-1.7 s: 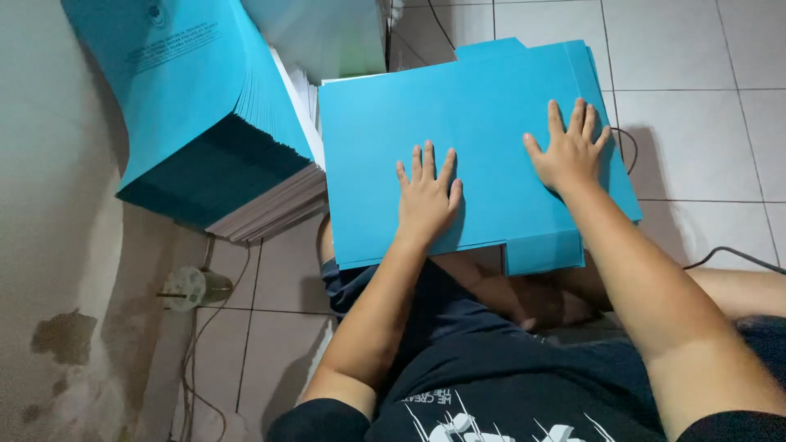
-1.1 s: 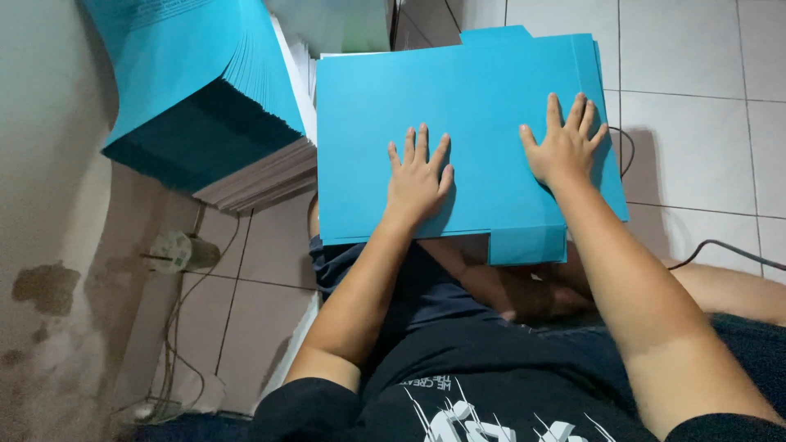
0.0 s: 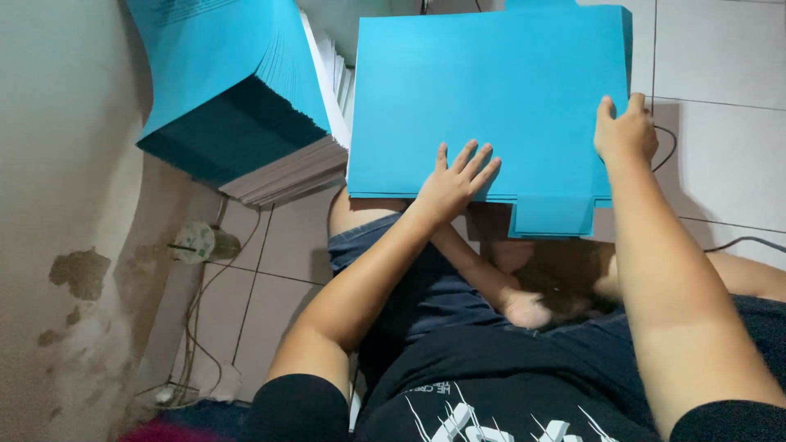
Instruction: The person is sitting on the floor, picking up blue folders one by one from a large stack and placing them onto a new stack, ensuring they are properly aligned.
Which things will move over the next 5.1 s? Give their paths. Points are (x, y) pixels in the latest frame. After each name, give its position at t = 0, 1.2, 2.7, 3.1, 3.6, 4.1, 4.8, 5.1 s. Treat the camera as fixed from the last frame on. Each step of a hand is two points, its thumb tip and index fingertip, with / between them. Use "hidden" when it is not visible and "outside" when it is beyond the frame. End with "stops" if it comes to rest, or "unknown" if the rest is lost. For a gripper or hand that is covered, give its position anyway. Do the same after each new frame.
blue paper folder: (489, 108) (494, 100) (502, 134) stops
left hand: (469, 182)/(499, 159) (470, 173)/(496, 149) (531, 366)/(509, 345) (520, 178)/(514, 164) (491, 168)/(486, 137) (493, 164)/(489, 132) (312, 175)/(321, 166) (259, 84)/(231, 59)
right hand: (611, 97)/(629, 105) (607, 91)/(632, 92) (547, 149)/(560, 124) (542, 159)/(560, 132) (549, 157)/(574, 130) (551, 155)/(575, 128) (481, 140)/(505, 115) (311, 108)/(296, 96)

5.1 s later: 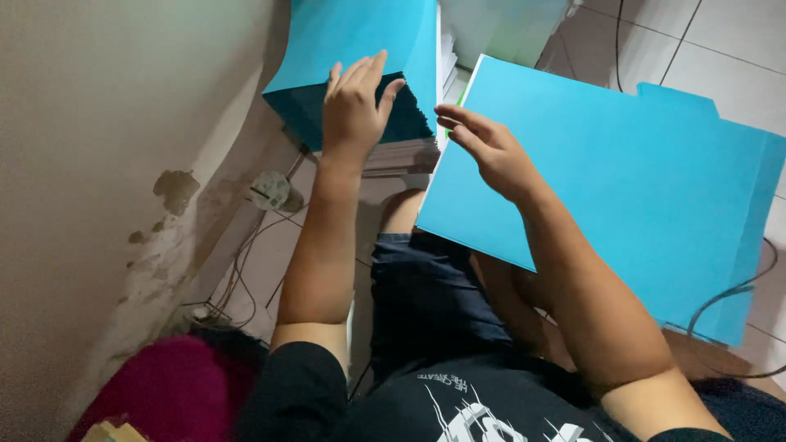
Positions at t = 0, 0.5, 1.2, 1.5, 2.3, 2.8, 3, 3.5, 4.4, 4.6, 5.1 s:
blue paper folder: (354, 27) (398, 73) (656, 169) (656, 169) (654, 168) (679, 206) (681, 209) (676, 209) (667, 208) (675, 210) (689, 207)
left hand: (402, 83)/(385, 52) (468, 175)/(460, 149) (572, 248)/(537, 251) (551, 252)/(550, 255) (546, 221)/(561, 194) (541, 225)/(554, 194) (556, 222)/(579, 198) (577, 254)/(594, 205) (573, 256)/(590, 207) stops
right hand: (452, 127)/(435, 107) (446, 105)/(440, 94) (697, 227)/(743, 208) (568, 254)/(571, 206) (659, 254)/(726, 246) (745, 301)/(758, 289) (738, 304)/(763, 286) (730, 304)/(752, 281) (724, 301)/(739, 283) (730, 297)/(752, 286) outside/(764, 275)

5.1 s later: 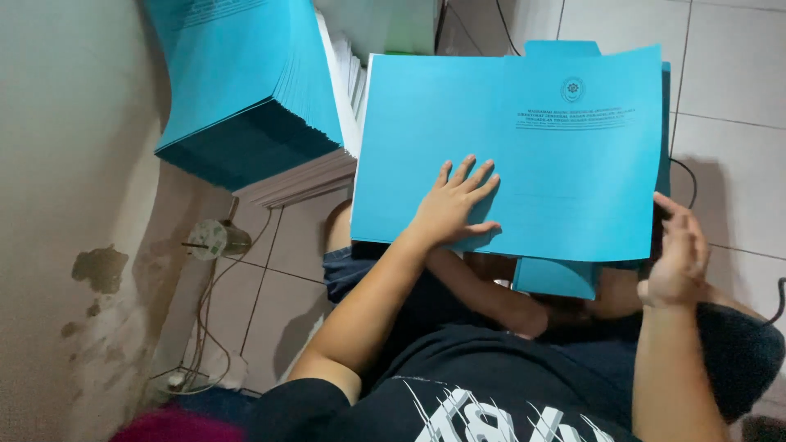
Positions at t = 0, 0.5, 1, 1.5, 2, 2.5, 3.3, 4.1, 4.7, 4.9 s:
blue paper folder: (577, 153) (555, 127) (509, 159) (508, 153) (509, 157) (516, 155) (506, 151) stops
left hand: (497, 226)/(499, 176) (487, 206)/(498, 177) (324, 153)/(322, 115) (507, 143)/(509, 116) (506, 145)/(509, 117) (505, 146)/(508, 114) (517, 155)/(511, 115) stops
right hand: (683, 216)/(660, 199) (539, 188)/(528, 159) (482, 216)/(486, 183) (489, 206)/(489, 190) (518, 201)/(539, 170) (595, 182)/(626, 154) (621, 149)/(641, 123) (631, 95)/(646, 70) (594, 206)/(592, 176) (599, 242)/(605, 201)

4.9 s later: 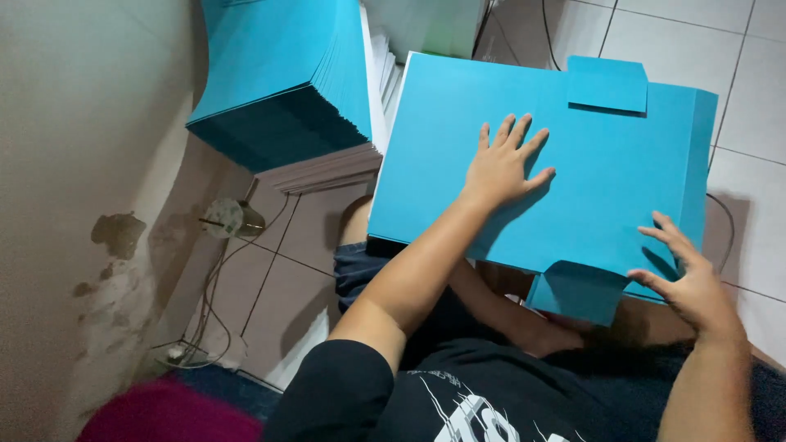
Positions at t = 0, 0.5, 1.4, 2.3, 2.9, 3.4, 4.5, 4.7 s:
left hand: (553, 171)/(547, 129) (552, 172)/(549, 134) (553, 172)/(549, 135) (554, 172)/(550, 130) (555, 170)/(550, 130) (570, 217)/(561, 176) (527, 235)/(533, 201) (514, 203)/(519, 171)
right hand: (628, 272)/(638, 230) (562, 289)/(553, 229) (566, 184)/(594, 154) (590, 83)/(602, 81) (633, 169)/(672, 150) (624, 206)/(670, 181) stops

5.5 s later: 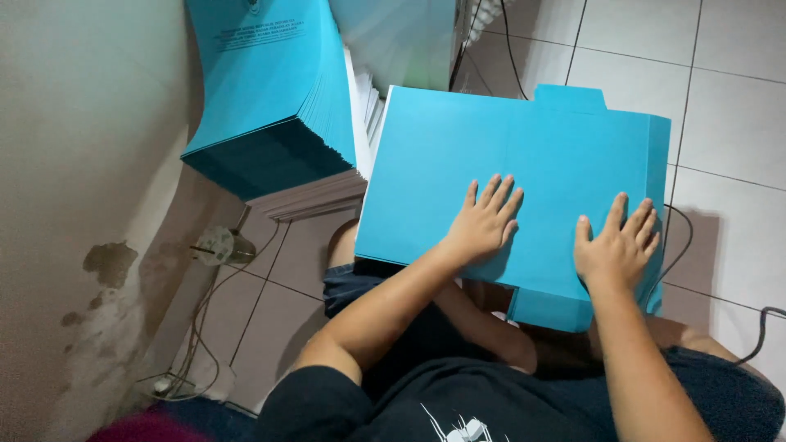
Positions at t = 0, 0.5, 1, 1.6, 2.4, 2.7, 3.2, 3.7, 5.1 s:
blue paper folder: (255, 55) (255, 55) (234, 67) (241, 98) (593, 174) (569, 194) stops
left hand: (517, 222)/(522, 190) (423, 230)/(435, 211) (279, 130)/(277, 115) (301, 153)/(300, 147) (459, 185)/(467, 176) (482, 202)/(485, 175) (492, 232)/(498, 180) (493, 230)/(498, 179) (497, 239)/(500, 180)
right hand: (584, 217)/(626, 194) (552, 213)/(594, 190) (317, 147)/(317, 124) (349, 110)/(326, 123) (631, 228)/(637, 208) (618, 242)/(628, 205) (620, 247)/(647, 213) (619, 247)/(645, 215) (622, 250)/(649, 228)

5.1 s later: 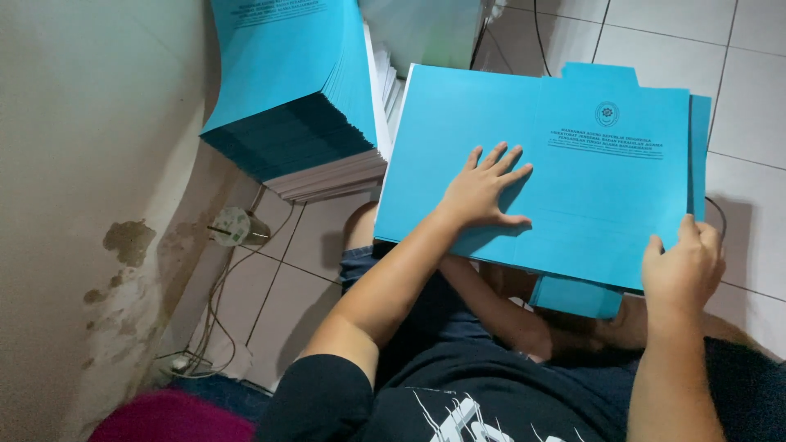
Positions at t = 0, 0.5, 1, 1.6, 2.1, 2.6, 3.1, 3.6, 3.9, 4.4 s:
blue paper folder: (602, 182) (620, 168) (560, 140) (545, 179) (546, 176) (539, 172) (537, 175) (533, 177) (536, 178) (530, 174)
left hand: (528, 225)/(532, 164) (530, 223)/(531, 167) (504, 164)/(514, 141) (537, 152)/(535, 117) (543, 156)/(547, 127) (548, 157)/(547, 124) (556, 160)/(553, 123) stops
right hand: (658, 238)/(690, 216) (665, 198)/(652, 198) (528, 234)/(535, 193) (513, 234)/(526, 195) (531, 220)/(546, 189) (636, 213)/(675, 188) (652, 173)/(682, 151) (659, 107)/(677, 85) (655, 139)/(679, 114) (650, 175)/(672, 151)

